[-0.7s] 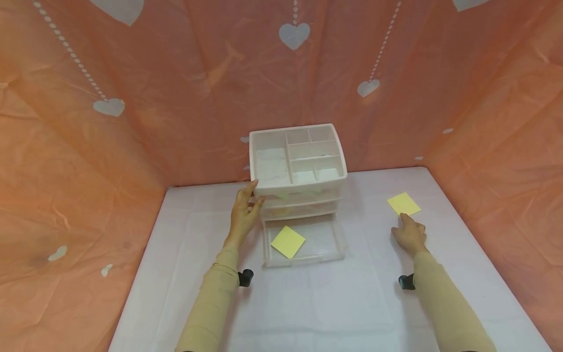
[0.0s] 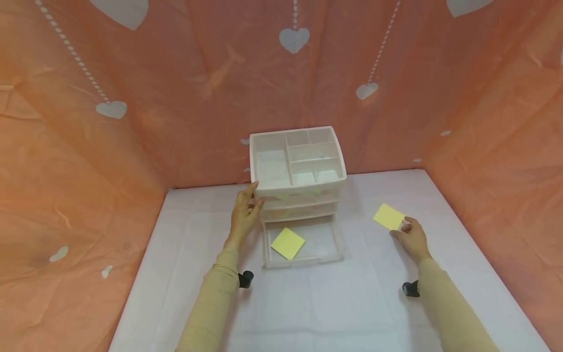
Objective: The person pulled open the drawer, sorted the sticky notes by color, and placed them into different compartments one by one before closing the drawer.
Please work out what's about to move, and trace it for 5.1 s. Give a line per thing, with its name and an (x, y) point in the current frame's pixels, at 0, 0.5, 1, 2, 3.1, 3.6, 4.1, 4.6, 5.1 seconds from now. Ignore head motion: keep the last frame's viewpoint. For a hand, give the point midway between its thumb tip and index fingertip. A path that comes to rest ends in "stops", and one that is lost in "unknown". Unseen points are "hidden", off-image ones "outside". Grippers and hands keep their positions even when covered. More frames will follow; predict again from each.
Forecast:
yellow sticky note pad: (389, 217) (389, 217) (383, 218) (387, 215) (384, 216) (375, 213) (353, 218) (325, 227) (315, 239)
right hand: (396, 225) (396, 223) (392, 226) (391, 222) (395, 223) (384, 219) (365, 219) (337, 223) (324, 231)

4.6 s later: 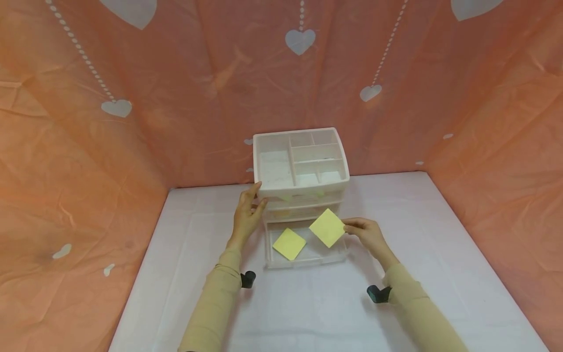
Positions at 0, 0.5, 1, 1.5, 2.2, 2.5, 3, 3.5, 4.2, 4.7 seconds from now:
yellow sticky note pad: (327, 228) (317, 239) stops
clear plastic drawer: (305, 244) (305, 244) (305, 244) (305, 244) (305, 244) (305, 244) (305, 244) (305, 244) (305, 240) (303, 228)
left hand: (261, 192) (260, 191) (260, 191) (260, 192) (256, 200) (256, 220) (258, 238) (257, 213) (262, 208) (262, 209)
right hand: (340, 224) (326, 232) (321, 233) (319, 232) (324, 217) (333, 218) (335, 242) (339, 248) (339, 242) (336, 226)

